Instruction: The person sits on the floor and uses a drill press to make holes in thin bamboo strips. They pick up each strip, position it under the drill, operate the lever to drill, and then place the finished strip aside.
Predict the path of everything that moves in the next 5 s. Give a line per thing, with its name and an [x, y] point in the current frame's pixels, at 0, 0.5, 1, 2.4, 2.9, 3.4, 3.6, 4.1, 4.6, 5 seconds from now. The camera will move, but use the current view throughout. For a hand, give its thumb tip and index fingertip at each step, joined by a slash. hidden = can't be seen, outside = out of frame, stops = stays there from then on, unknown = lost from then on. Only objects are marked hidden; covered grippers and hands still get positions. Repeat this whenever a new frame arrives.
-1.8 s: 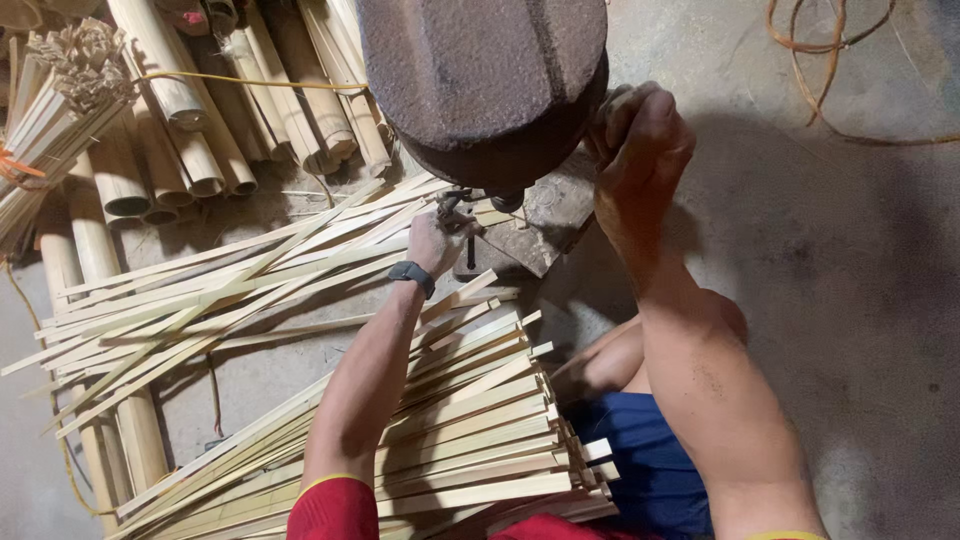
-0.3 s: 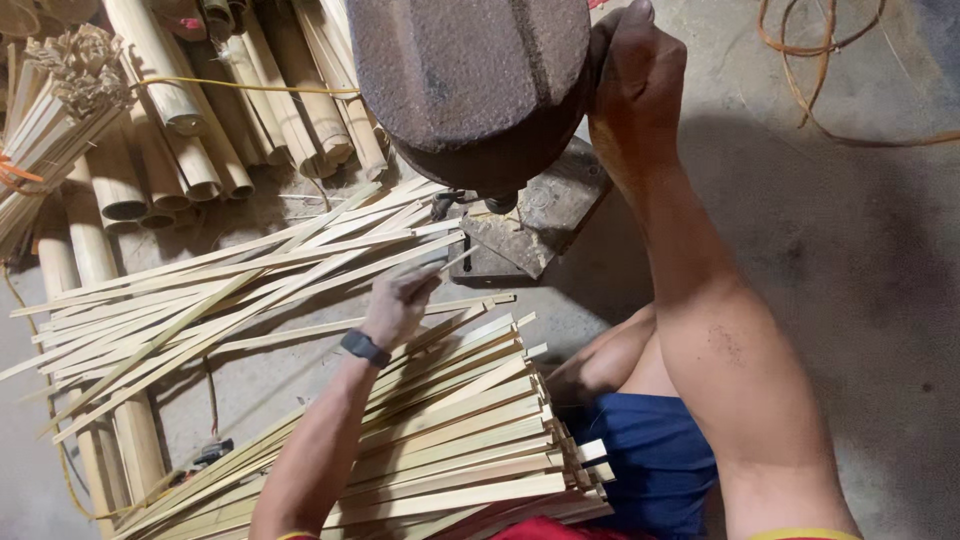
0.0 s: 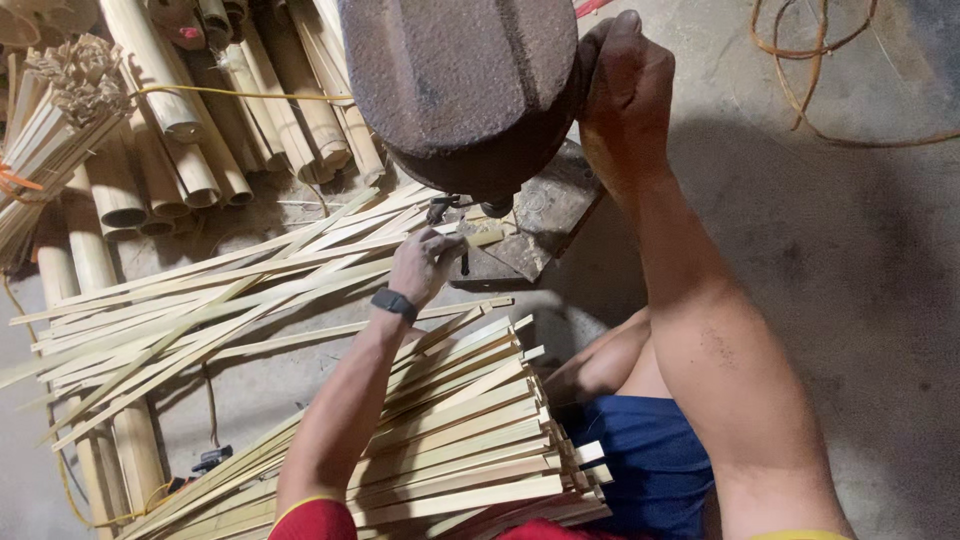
drill press feed lever: [586, 63] [592, 70] [597, 117] [591, 40] [583, 45] [581, 44] [579, 48] [592, 109] [593, 134] [594, 148]
thin bamboo strip: [255, 306] [273, 295] [273, 294] hidden hidden hidden hidden hidden hidden hidden
thin bamboo strip: hidden hidden hidden [303, 411] [310, 392] [280, 309] [288, 299] [282, 296] stops
left hand: [460, 247]/[462, 240] [464, 232]/[462, 225] [464, 230]/[463, 226] [437, 320]/[437, 315] [451, 281]/[448, 282] [456, 232]/[450, 230] [455, 227]/[458, 227] stops
right hand: [623, 23]/[583, 94] [633, 34]/[591, 95] [641, 92]/[601, 136] [635, 24]/[582, 74] [618, 17]/[572, 70] [602, 22]/[572, 82] [607, 20]/[578, 88] [649, 78]/[596, 127] [649, 104]/[601, 143] [642, 119]/[600, 160]

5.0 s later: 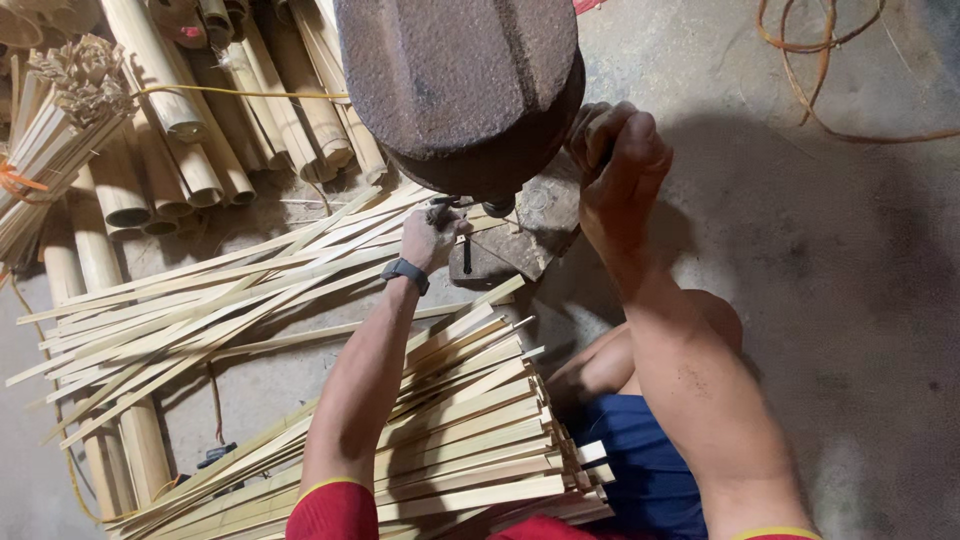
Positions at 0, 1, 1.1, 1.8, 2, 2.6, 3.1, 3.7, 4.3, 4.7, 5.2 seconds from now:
drill press feed lever: [595, 147] [589, 52] [591, 45] [589, 65] [585, 70] [596, 121] [597, 141] [589, 36] [586, 50] [587, 56] [588, 62]
thin bamboo strip: [282, 297] [251, 303] hidden hidden hidden hidden hidden hidden hidden hidden hidden
thin bamboo strip: hidden hidden hidden hidden hidden hidden hidden hidden [298, 405] [263, 311] [278, 298]
left hand: [463, 223]/[460, 222] [422, 268]/[416, 257] [441, 305]/[444, 295] [441, 244]/[443, 235] [440, 241]/[440, 233] [442, 239]/[443, 232] [442, 238]/[443, 231] [439, 245]/[440, 237] [425, 294]/[435, 294] [455, 253]/[458, 244] [458, 234]/[458, 228]
right hand: [644, 117]/[602, 158] [637, 18]/[582, 84] [644, 14]/[585, 75] [641, 28]/[590, 102] [636, 36]/[584, 96] [652, 93]/[603, 127] [651, 111]/[605, 153] [618, 29]/[586, 35] [635, 17]/[586, 74] [645, 17]/[581, 82] [645, 21]/[583, 92]

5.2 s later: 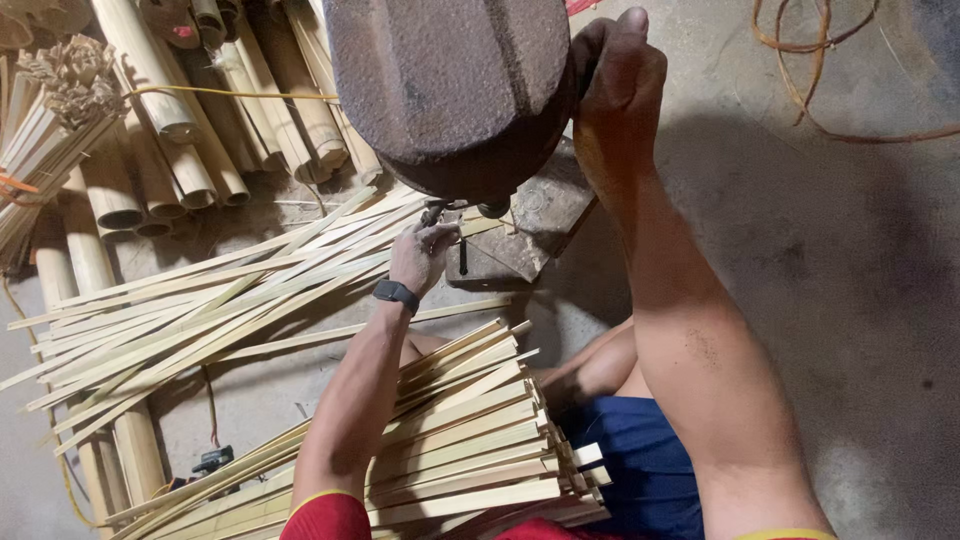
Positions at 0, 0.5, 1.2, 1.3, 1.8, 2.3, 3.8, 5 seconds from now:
drill press feed lever: [583, 64] [593, 128] [594, 152] [595, 155] [591, 125] [588, 75] [587, 86] [587, 104]
thin bamboo strip: hidden hidden hidden hidden hidden hidden [253, 332] [272, 293]
left hand: [454, 235]/[455, 229] [454, 234]/[454, 229] [452, 236]/[455, 230] [452, 236]/[454, 229] [452, 239]/[456, 230] [426, 287]/[429, 271] [455, 257]/[454, 249] [453, 242]/[451, 230]
right hand: [641, 23]/[579, 94] [649, 95]/[597, 139] [646, 125]/[601, 158] [645, 128]/[603, 160] [644, 88]/[603, 126] [657, 24]/[585, 81] [651, 35]/[585, 103] [655, 63]/[587, 110]

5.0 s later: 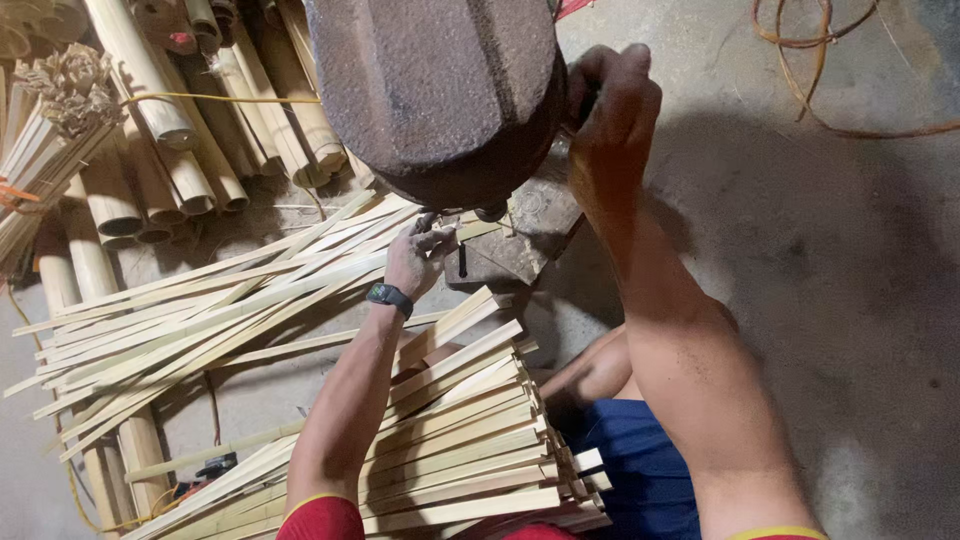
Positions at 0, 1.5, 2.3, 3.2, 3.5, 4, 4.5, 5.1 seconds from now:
drill press feed lever: [579, 108] [572, 61] [571, 81] [577, 96] [585, 131] [587, 150] [574, 51] [569, 74]
thin bamboo strip: hidden hidden [302, 384] [267, 298] [268, 298] [265, 297] [271, 303] hidden
left hand: [451, 245]/[449, 233] [437, 246]/[444, 234] [451, 298]/[452, 283] [450, 239]/[451, 230] [449, 237]/[452, 228] [444, 237]/[453, 228] [447, 242]/[454, 231] [430, 301]/[438, 291]
right hand: [647, 66]/[580, 114] [631, 10]/[575, 83] [633, 29]/[571, 104] [641, 50]/[580, 110] [648, 94]/[588, 136] [636, 116]/[595, 161] [631, 7]/[578, 80] [628, 27]/[567, 99]

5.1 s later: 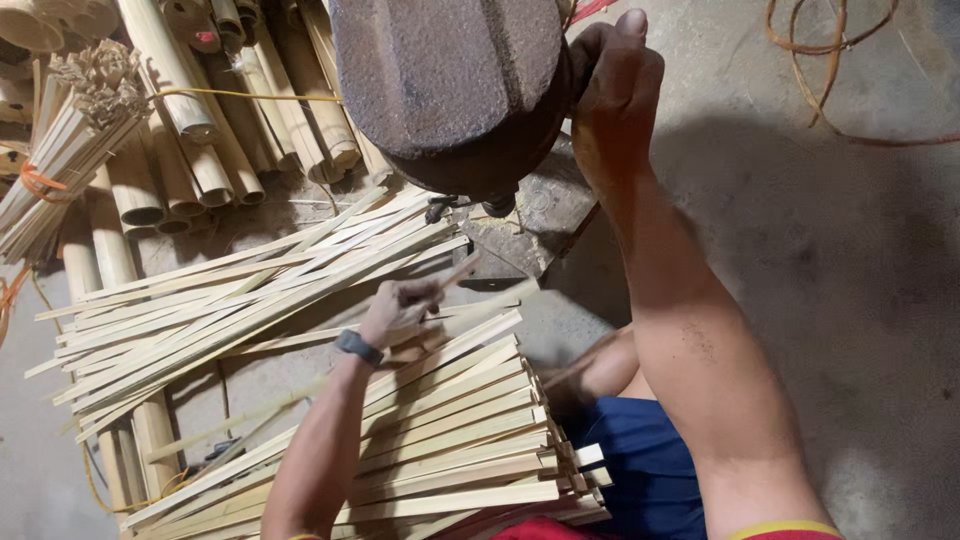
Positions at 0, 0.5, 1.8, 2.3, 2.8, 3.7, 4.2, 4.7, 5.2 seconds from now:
drill press feed lever: [581, 75] [582, 80] [583, 69] [600, 136] [598, 149] [583, 44] [586, 39] [581, 56] [586, 64]
thin bamboo strip: [307, 393] [323, 356] [285, 299] [287, 301] [286, 299] [260, 303] hidden hidden hidden
thin bamboo strip: hidden hidden hidden hidden hidden hidden [283, 388] [276, 307] [286, 297]
left hand: [439, 299]/[448, 289] [462, 259]/[458, 248] [461, 239]/[456, 229] [464, 239]/[460, 229] [462, 237]/[460, 227] [419, 245]/[412, 229] [448, 286]/[446, 275] [449, 245]/[454, 240] [461, 226]/[456, 224]
right hand: [639, 30]/[579, 100] [640, 33]/[575, 96] [643, 27]/[577, 85] [662, 108]/[598, 148] [654, 111]/[601, 158] [630, 9]/[579, 70] [642, 7]/[581, 53] outside/[579, 73] [647, 13]/[584, 84]

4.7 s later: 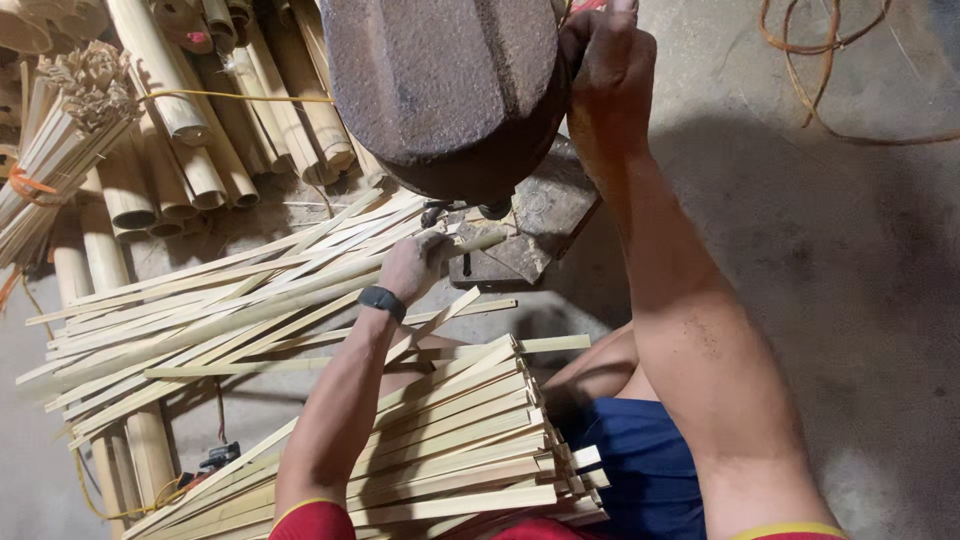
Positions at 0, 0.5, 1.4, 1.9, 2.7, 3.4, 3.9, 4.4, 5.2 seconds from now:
drill press feed lever: [576, 57] [581, 66] [594, 137] [593, 144] [575, 57] [575, 69] [580, 90] [594, 136] [589, 112]
thin bamboo strip: hidden hidden hidden hidden [305, 401] [277, 301] [275, 288] [277, 281] [282, 283]
left hand: [445, 247]/[450, 241] [456, 227]/[451, 225] [456, 224]/[451, 220] [456, 228]/[453, 226] [425, 297]/[427, 287] [462, 235]/[452, 228] stops
right hand: [629, 0]/[574, 75] [643, 14]/[579, 85] [646, 100]/[596, 148] [625, 109]/[600, 129] [633, 8]/[577, 81] [638, 21]/[573, 87] [646, 48]/[581, 104] [646, 94]/[601, 146] [634, 67]/[593, 114]

